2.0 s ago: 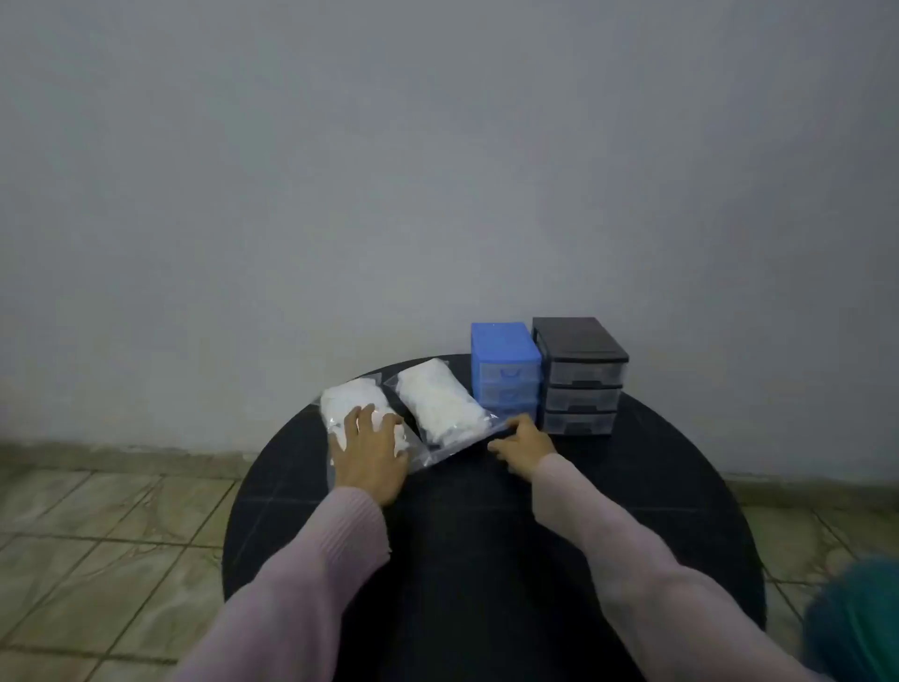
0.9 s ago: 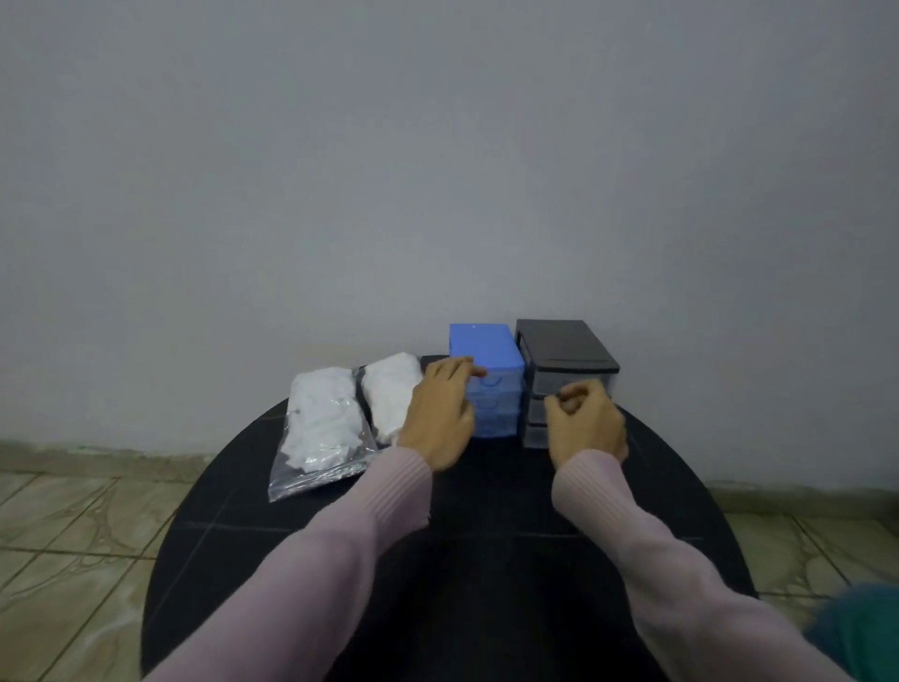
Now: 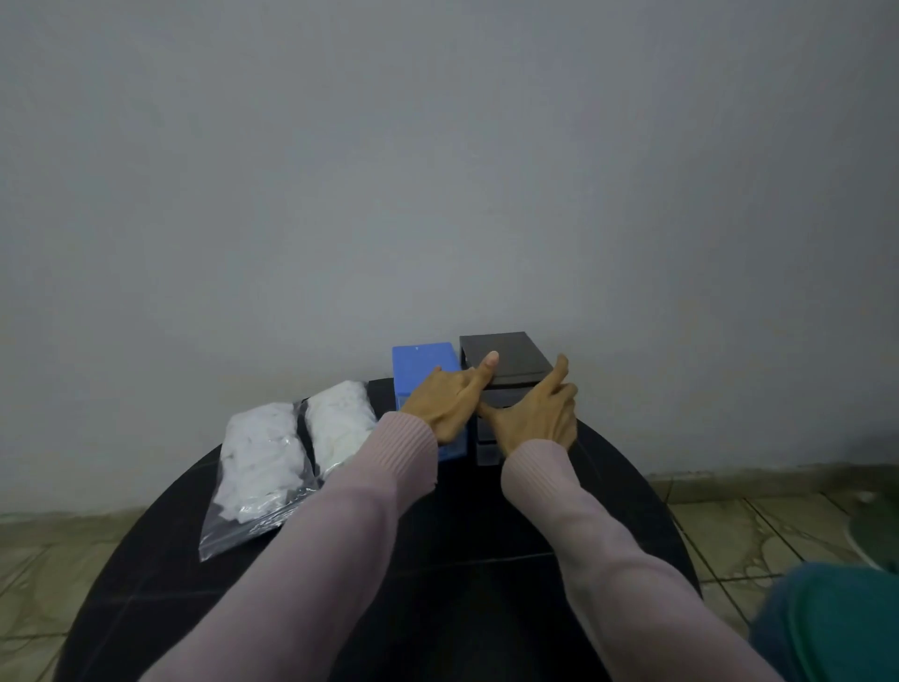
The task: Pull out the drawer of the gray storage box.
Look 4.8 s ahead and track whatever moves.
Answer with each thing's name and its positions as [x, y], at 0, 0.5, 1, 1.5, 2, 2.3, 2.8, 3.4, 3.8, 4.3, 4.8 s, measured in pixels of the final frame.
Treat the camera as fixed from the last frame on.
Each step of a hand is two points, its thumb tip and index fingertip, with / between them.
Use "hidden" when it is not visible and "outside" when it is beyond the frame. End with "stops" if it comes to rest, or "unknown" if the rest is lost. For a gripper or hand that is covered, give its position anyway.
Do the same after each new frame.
clear plastic drawer: [508, 397] [508, 397] [514, 410] [532, 445] [602, 521] [604, 523] [634, 515] stops
clear plastic drawer: [508, 428] [508, 428] [508, 428] [508, 428] [508, 428] [508, 428] [516, 423] [515, 429] [513, 449] [509, 468] [512, 498]
left hand: [491, 360]/[492, 366] [495, 359]/[492, 366] [482, 367]/[480, 367] [490, 368]/[480, 363] [490, 372]/[482, 363] [490, 375]/[483, 364] [487, 387]/[488, 364] [467, 402]/[491, 355] [472, 405]/[491, 354] [468, 404]/[488, 354] [464, 409]/[483, 358]
right hand: [472, 392]/[563, 357] [473, 397]/[557, 361] [469, 422]/[557, 385] [501, 482]/[537, 449] [569, 564]/[609, 512] [570, 543]/[614, 516] [540, 438]/[558, 418] [548, 433]/[552, 426] [548, 411]/[552, 447] [524, 466]/[542, 433] [545, 493]/[539, 476]

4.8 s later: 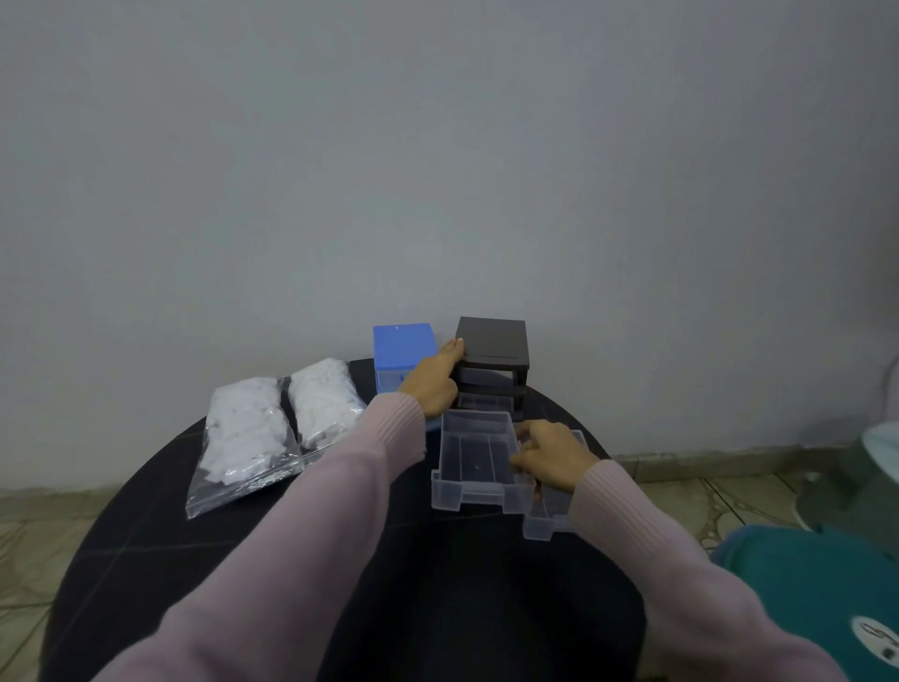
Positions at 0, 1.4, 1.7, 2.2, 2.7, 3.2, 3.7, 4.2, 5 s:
clear plastic drawer: [553, 501] [553, 501] [553, 501] [553, 501] [553, 501] [553, 501] [553, 501] [553, 501] [577, 465]
clear plastic drawer: [479, 461] [404, 507] [404, 507] [404, 507] [404, 507] [404, 507] [404, 507] [404, 507] [417, 490]
clear plastic drawer with white label: [487, 404] [481, 426] [475, 424] [472, 422] [486, 439] [493, 457] [490, 469] stops
left hand: [437, 382]/[457, 336] [455, 357]/[469, 342] [443, 368]/[481, 336] [440, 371]/[481, 333] [444, 369]/[483, 332] [440, 375]/[482, 336] [437, 383]/[477, 326] [386, 449]/[409, 414] [416, 486]/[409, 454]
right hand: [510, 457]/[505, 443] [508, 441]/[505, 418] [498, 440]/[489, 409] [465, 424]/[465, 416] [473, 454]/[470, 451] [480, 481]/[477, 477] [477, 504]/[476, 500] [522, 450]/[514, 454] [522, 485]/[525, 447]

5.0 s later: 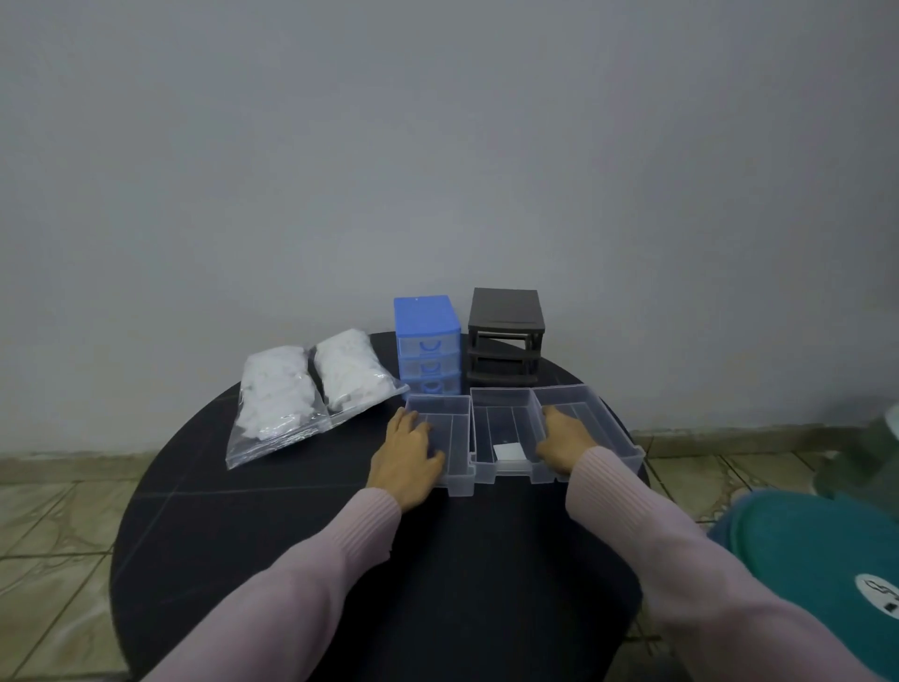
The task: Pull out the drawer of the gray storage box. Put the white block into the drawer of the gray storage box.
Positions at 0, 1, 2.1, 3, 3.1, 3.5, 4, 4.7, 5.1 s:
clear plastic drawer: [590, 427] [570, 407] stops
clear plastic drawer: [438, 442] [437, 413] [385, 432] stops
clear plastic drawer with white label: [506, 433] [497, 406] [462, 415] stops
zip bag of white cotton pads: [354, 373] [354, 373] [346, 359] [318, 354] [313, 379] [348, 393] [342, 399] [347, 389] [356, 389]
left hand: [437, 443]/[430, 415] [401, 406]/[413, 391] [258, 436]/[280, 390] [258, 389]/[270, 362] [275, 392]/[285, 353] [353, 417]/[333, 366] [359, 413]/[331, 407] [353, 369]/[349, 383] [357, 377]/[364, 375]
right hand: [536, 445]/[540, 411] [500, 394]/[501, 378] [331, 396]/[363, 357] [310, 379]/[337, 335] [310, 401]/[335, 355] [342, 388]/[379, 358] [341, 381]/[353, 388] [346, 368]/[361, 371] [357, 358]/[361, 386]

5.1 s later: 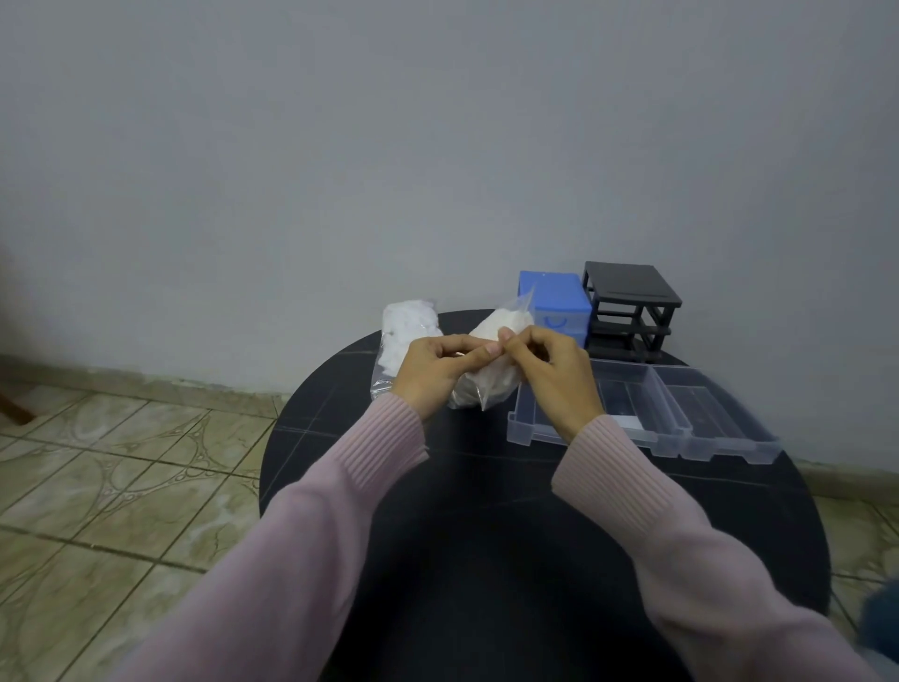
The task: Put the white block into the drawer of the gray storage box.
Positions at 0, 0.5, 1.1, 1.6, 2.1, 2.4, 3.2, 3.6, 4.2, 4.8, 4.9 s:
zip bag of white cotton pads: [494, 359] [502, 358] [507, 356] [511, 353] [507, 354] [505, 353] [531, 341] [541, 342] [527, 340] stops
left hand: [497, 347]/[501, 346] [505, 351]/[512, 353] [508, 349]/[509, 355] [509, 333]/[498, 364] [505, 331]/[485, 354] [460, 309]/[449, 332] [556, 413]/[522, 284] [523, 361]/[520, 288] [512, 347]/[523, 286] [508, 345]/[523, 290] [510, 355]/[521, 294]
right hand: [501, 326]/[500, 356] [501, 328]/[512, 360] [510, 332]/[516, 361] [506, 341]/[516, 372] [512, 344]/[533, 368] [562, 329]/[572, 350] [584, 298]/[578, 325] [591, 323]/[593, 314] [552, 323]/[559, 307] [541, 340]/[564, 330] [549, 334]/[554, 314]

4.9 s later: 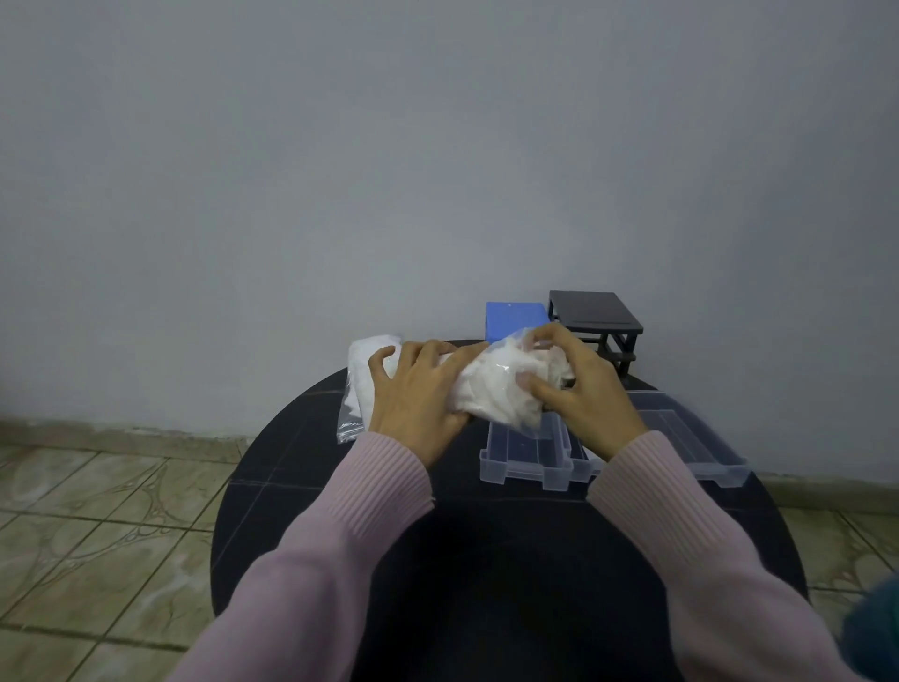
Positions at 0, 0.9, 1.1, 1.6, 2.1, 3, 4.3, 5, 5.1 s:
zip bag of white cotton pads: [492, 381] [477, 401] [471, 400] [468, 413] [463, 418] [442, 427] [431, 431] [414, 442] [408, 445]
bunch of white cotton pads: hidden [535, 375] [534, 374] [533, 389] [539, 402] [522, 391] [542, 381] [555, 380] [556, 379]
left hand: [477, 392]/[485, 330] [461, 419]/[463, 359] [465, 420]/[460, 362] [474, 443]/[468, 389] [477, 452]/[472, 392] [532, 427]/[483, 401] [508, 432]/[473, 394] [460, 420]/[465, 391] [450, 426]/[462, 400]
right hand: [514, 370]/[518, 350] [521, 354]/[516, 358] [537, 349]/[530, 346] [506, 390]/[516, 373] [509, 375]/[521, 368] [507, 370]/[511, 360] [529, 384]/[530, 361] [548, 375]/[558, 358] [550, 375]/[560, 356]

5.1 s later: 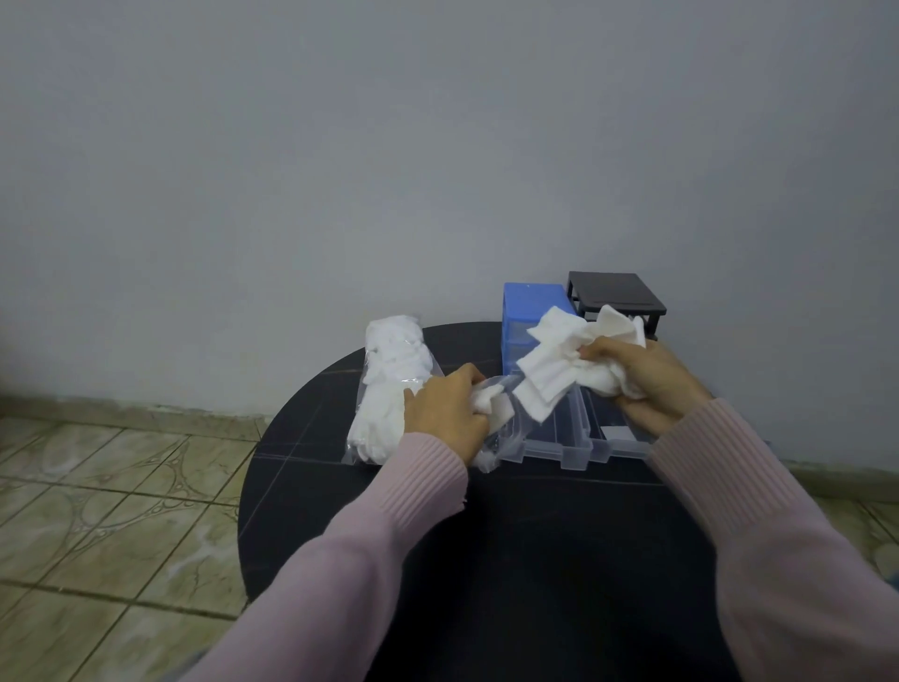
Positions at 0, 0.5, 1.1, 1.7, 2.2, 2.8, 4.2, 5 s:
zip bag of white cotton pads: [428, 422] [426, 445] [452, 447] stops
bunch of white cotton pads: [579, 357] [576, 362] [568, 357] [578, 357] [622, 385] [628, 369] [576, 375] [574, 396]
square white cotton pad: hidden hidden hidden [526, 378] [536, 368] [530, 374] [488, 366] [517, 396]
left hand: [470, 404]/[481, 378] [524, 442]/[493, 407] [510, 349]/[529, 364] [518, 373]/[523, 367] [524, 373]/[521, 361] [536, 381]/[540, 370] [475, 375]/[474, 336] [515, 378]/[534, 379]
right hand: [573, 353]/[583, 335] [569, 357]/[572, 338] [557, 354]/[568, 337] [563, 331]/[566, 329] [578, 338]/[578, 346] [604, 328]/[610, 337] [552, 362]/[554, 356] [538, 404]/[557, 379]

